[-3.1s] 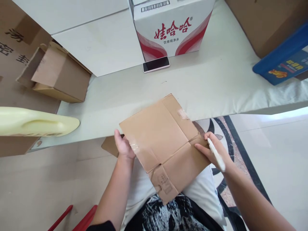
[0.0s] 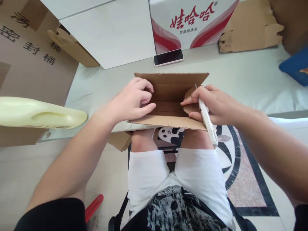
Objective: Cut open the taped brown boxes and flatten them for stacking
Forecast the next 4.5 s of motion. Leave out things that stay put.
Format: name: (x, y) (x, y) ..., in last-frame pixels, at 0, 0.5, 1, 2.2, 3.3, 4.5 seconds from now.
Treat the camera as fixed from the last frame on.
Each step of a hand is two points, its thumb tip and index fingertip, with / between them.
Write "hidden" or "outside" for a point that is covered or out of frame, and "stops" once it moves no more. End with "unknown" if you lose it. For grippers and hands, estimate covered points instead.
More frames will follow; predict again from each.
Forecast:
brown cardboard box: (169, 101) (161, 102) (168, 96) (165, 80) (178, 107) (174, 110)
white utility knife: (207, 120) (241, 119) (220, 117) (210, 123) (227, 112) (211, 111)
left hand: (156, 107)/(141, 108) (135, 105)/(127, 91) (143, 123)/(156, 109) (143, 105)/(137, 86) (182, 113)/(174, 90) (179, 110)/(174, 93)
right hand: (189, 114)/(194, 105) (215, 126)/(232, 101) (194, 121)/(216, 104) (192, 115)/(203, 109) (186, 102)/(188, 103) (181, 106)/(184, 108)

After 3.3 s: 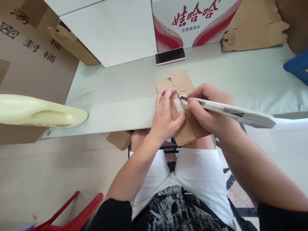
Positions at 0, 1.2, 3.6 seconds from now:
brown cardboard box: (182, 106) (180, 106) (159, 108)
white utility knife: (231, 112) (214, 111) hidden
left hand: (184, 113)/(176, 89) (181, 110)/(176, 92) (148, 139)/(144, 131)
right hand: (188, 101)/(190, 103) (183, 105)/(186, 107) unknown

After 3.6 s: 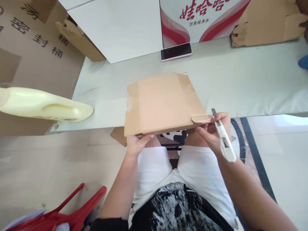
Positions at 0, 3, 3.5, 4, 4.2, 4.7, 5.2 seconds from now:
brown cardboard box: (164, 105) (182, 147) (201, 118) outside (253, 25) stops
white utility knife: hidden (218, 146) (278, 167) outside (287, 79) (188, 116) (187, 117)
left hand: (152, 135)/(147, 127) (156, 137)/(157, 129) (165, 112)/(165, 110) (163, 105)/(162, 97) (163, 104)/(162, 97) (128, 90)/(130, 87) (70, 42)/(68, 44)

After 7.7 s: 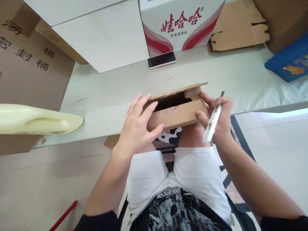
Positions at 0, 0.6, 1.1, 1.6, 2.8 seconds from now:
brown cardboard box: (176, 109) (155, 96) (154, 112) (150, 113) (150, 113)
white utility knife: (213, 122) (195, 142) (205, 158) (197, 128) (203, 153)
left hand: (162, 125)/(160, 102) (132, 119)/(134, 114) (159, 122)/(157, 109) (160, 118)/(152, 100) (159, 121)/(157, 105)
right hand: (196, 114)/(213, 107) (174, 132)/(184, 125) (170, 136)/(174, 133) (167, 116)/(167, 113) (175, 130)/(175, 134)

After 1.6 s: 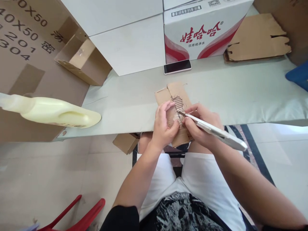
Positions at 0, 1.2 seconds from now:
white utility knife: (215, 132) (223, 155)
right hand: (185, 118)/(184, 115) (193, 131)/(192, 135)

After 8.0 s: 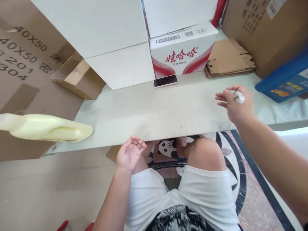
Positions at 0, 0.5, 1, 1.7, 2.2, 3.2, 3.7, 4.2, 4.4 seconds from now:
brown cardboard box: (80, 78) (80, 78) (103, 86) (153, 104) (153, 109) (162, 106) (152, 96) (164, 88) (165, 85)
white utility knife: (239, 97) (163, 91) (166, 100) (173, 120) (194, 118) (192, 110) (190, 104) (184, 101) (186, 98)
left hand: (132, 138)/(136, 139) (125, 105)/(133, 111) (106, 113)/(114, 121) (113, 131)/(121, 134) (131, 92)/(132, 91) (145, 101)/(148, 98) (123, 95)/(129, 95) unknown
right hand: (223, 90)/(226, 88) (151, 91)/(154, 89) unknown

